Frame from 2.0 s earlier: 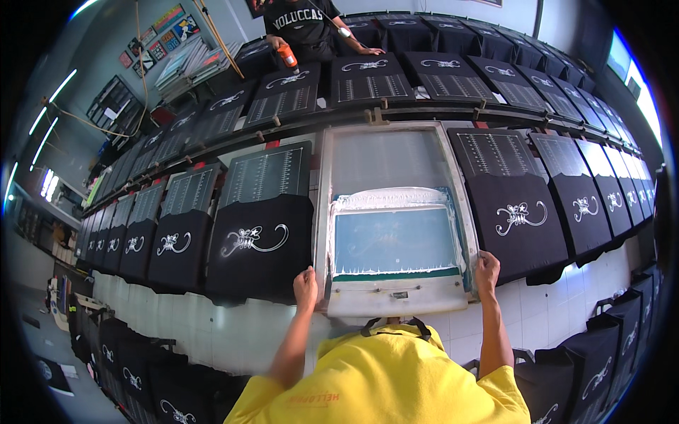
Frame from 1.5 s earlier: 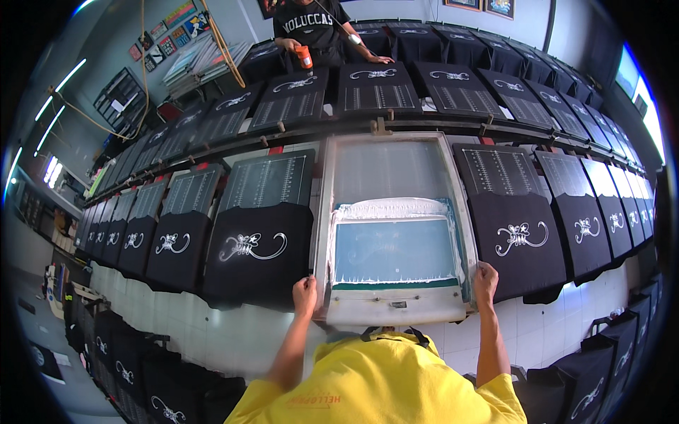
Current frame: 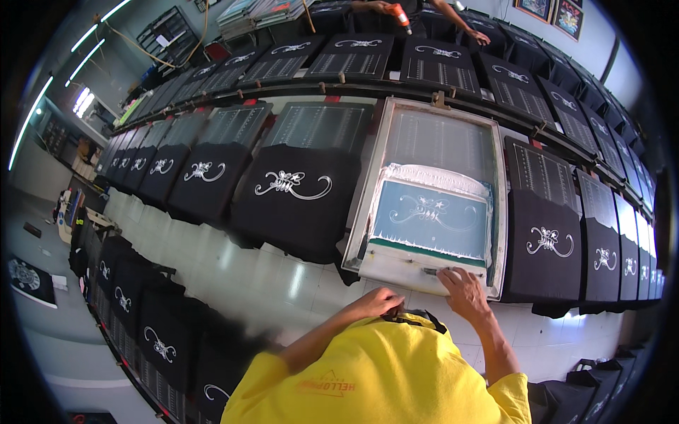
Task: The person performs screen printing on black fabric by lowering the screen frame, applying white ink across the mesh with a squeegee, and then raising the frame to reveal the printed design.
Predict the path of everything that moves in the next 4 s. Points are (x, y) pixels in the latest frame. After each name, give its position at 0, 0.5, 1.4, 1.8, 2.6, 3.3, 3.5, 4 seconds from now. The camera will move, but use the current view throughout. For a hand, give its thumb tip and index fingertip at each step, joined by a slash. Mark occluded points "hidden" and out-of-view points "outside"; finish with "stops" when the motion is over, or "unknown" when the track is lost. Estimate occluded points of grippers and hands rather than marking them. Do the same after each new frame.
metal squeegee with green blade: (421, 268) (424, 257) (436, 177) (422, 226) (425, 258) stops
left hand: (402, 296)/(397, 309) (414, 286)/(421, 296) (407, 287)/(410, 298) (408, 286)/(408, 297) (412, 286)/(410, 295) (392, 261)/(394, 247) (375, 254)/(383, 240) (372, 250)/(382, 240)
right hand: (449, 293)/(440, 273) (446, 272)/(447, 258) (458, 187)/(457, 176) (452, 239)/(450, 227) (447, 272)/(447, 262) (449, 269)/(448, 258) (458, 267)/(456, 250) (479, 276)/(479, 264)

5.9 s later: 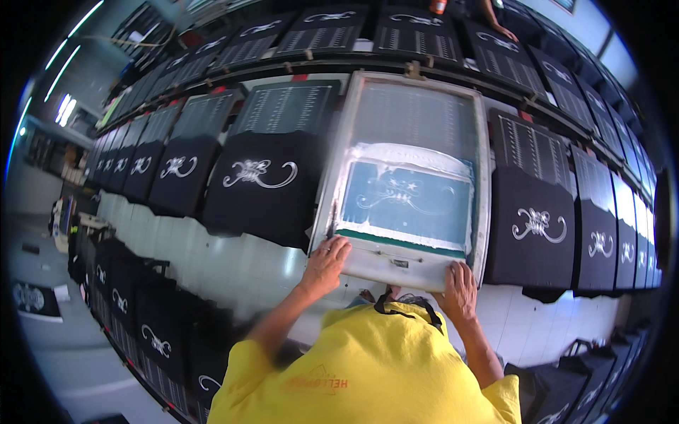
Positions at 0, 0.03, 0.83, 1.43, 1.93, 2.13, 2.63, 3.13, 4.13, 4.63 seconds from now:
metal screen printing frame with blue mesh: (407, 175) (407, 175) (408, 175) (414, 178) (498, 193) (524, 204) stops
metal squeegee with green blade: (397, 263) (397, 263) (394, 264) (396, 266) (484, 287) (514, 293) (520, 282) (520, 280) (521, 282) (534, 278)
left hand: (336, 265)/(347, 247) (336, 266)/(347, 247) (314, 220)/(311, 226) (310, 217)/(311, 224) (402, 241)/(397, 248) (446, 252)/(438, 262) (463, 246)/(453, 258) (462, 243)/(453, 256) (466, 245)/(453, 250) (494, 292)/(504, 270)
right hand: (436, 290)/(448, 267) (434, 291)/(448, 268) (484, 251)/(485, 244) (488, 249)/(488, 242) (552, 263)/(551, 257) (570, 269)/(569, 263) (570, 262)/(569, 257) (571, 260)/(569, 256) (569, 261)/(569, 256) (558, 295)/(560, 274)

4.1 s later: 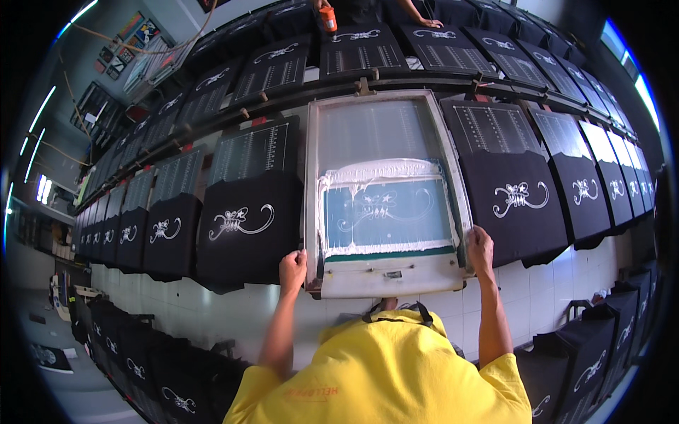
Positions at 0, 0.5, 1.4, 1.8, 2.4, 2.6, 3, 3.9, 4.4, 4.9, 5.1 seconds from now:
metal screen printing frame with blue mesh: (381, 189) (384, 186) (384, 186) (384, 186) (384, 186) (384, 186) (384, 186) (381, 190) (382, 187) (403, 185) (439, 182)
metal squeegee with green blade: (392, 275) (391, 269) (392, 268) (387, 210) (382, 174) (388, 224) (390, 269) (387, 277) (388, 276) (408, 277) (448, 276)
left hand: (304, 250)/(299, 257) (334, 291)/(340, 267) (333, 275)/(339, 263) (331, 216)/(336, 207) (324, 186)/(329, 182) (326, 233)/(332, 224) (333, 284)/(338, 267) (304, 255)/(302, 260) (302, 249)/(302, 260) (309, 255)/(312, 258) (349, 257)/(350, 259)
right hand: (472, 233)/(475, 227) (452, 280)/(441, 255) (452, 268)/(449, 259) (445, 217)/(442, 206) (446, 172)/(441, 167) (454, 223)/(451, 217) (444, 282)/(444, 259) (472, 246)/(473, 236) (473, 234)/(473, 232) (493, 236)/(492, 229) (523, 233)/(522, 226)

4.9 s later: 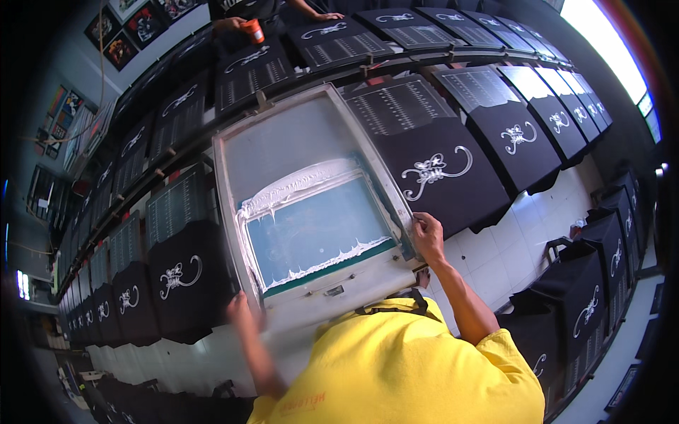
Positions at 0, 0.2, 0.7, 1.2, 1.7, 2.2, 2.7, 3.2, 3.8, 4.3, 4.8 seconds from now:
metal screen printing frame with blue mesh: (308, 199) (343, 184) (418, 164) (414, 160) (412, 159) (410, 158) (417, 157) stops
metal squeegee with green blade: (335, 288) (376, 276) (458, 245) (452, 232) (451, 231) (452, 234) (459, 229) (460, 218) (467, 221) (445, 184) (426, 143)
left hand: (241, 291)/(246, 292) (274, 284)/(279, 285) (366, 252)/(365, 256) (365, 238)/(365, 247) (365, 238)/(365, 245) (367, 239)/(365, 251) (381, 238)/(371, 240) (414, 252)/(416, 231) (421, 252)/(422, 238) (399, 206)/(400, 197) (379, 164)/(381, 161)
right hand: (416, 221)/(414, 214) (452, 207)/(449, 200) (510, 188)/(506, 184) (503, 179)/(499, 176) (502, 178)/(499, 175) (500, 179)/(497, 176) (503, 182)/(502, 173) (502, 209)/(494, 196) (508, 209)/(506, 198) (487, 178)/(482, 166) (469, 132)/(463, 128)

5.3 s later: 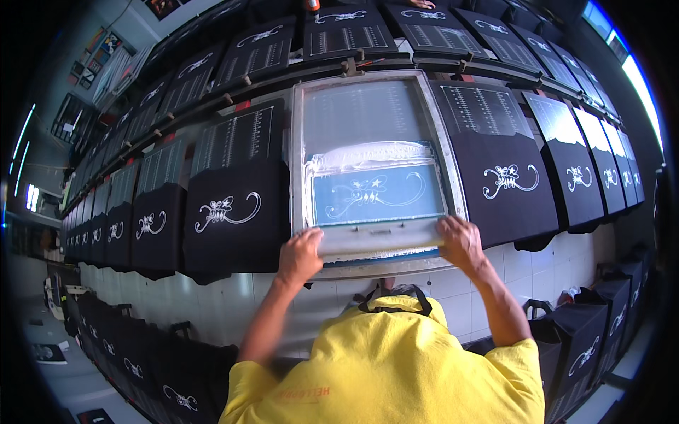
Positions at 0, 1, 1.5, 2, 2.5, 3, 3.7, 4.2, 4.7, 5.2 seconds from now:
metal screen printing frame with blue mesh: (373, 167) (371, 167) (370, 169) (375, 169) (389, 166) (481, 165) (491, 159) (489, 159) (491, 158) (500, 161)
metal squeegee with green blade: (380, 235) (381, 256) (378, 260) (378, 258) (395, 259) (494, 254) (505, 236) (504, 238) (505, 239) (516, 234)
left hand: (313, 247)/(321, 233) (300, 245)/(294, 236) (295, 242)/(293, 246) (290, 234)/(289, 247) (302, 236)/(304, 250) (415, 235)/(412, 239) (437, 219)/(431, 227) (433, 221)/(429, 227) (438, 219)/(432, 224) (456, 215)/(448, 224)
right hand: (446, 236)/(444, 227) (467, 233)/(468, 220) (465, 225)/(463, 220) (462, 221)/(462, 215) (478, 220)/(477, 212) (550, 216)/(547, 210) (554, 203)/(551, 198) (553, 204)/(550, 199) (551, 204)/(548, 200) (553, 207)/(553, 197)

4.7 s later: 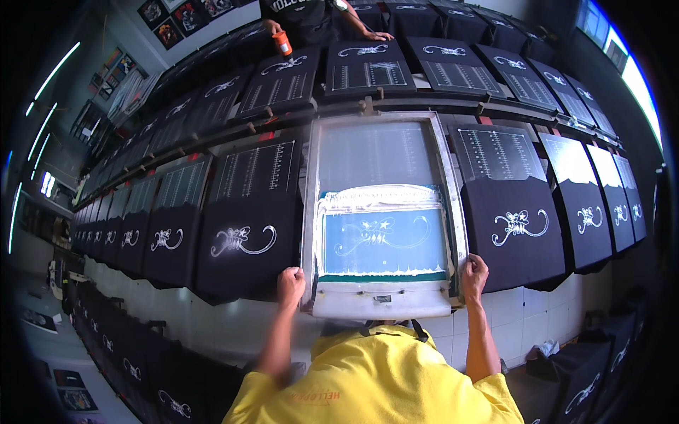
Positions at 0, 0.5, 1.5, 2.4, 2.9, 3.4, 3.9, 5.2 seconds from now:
metal squeegee with green blade: (382, 298) (381, 296) (384, 250) (384, 209) (384, 276) (385, 283) (385, 285) (384, 272)
left hand: (300, 268)/(299, 272) (302, 268)/(299, 275) (380, 309)/(390, 317) (376, 310)/(378, 322) (377, 311)/(377, 319) (376, 308)/(376, 319) (372, 314)/(375, 321) (324, 278)/(333, 266)
right hand: (470, 260)/(469, 254) (456, 267)/(457, 254) (412, 262)/(407, 247) (409, 212)/(404, 199) (413, 279)/(408, 270) (413, 290)/(407, 281) (411, 293)/(406, 282) (446, 282)/(442, 263)

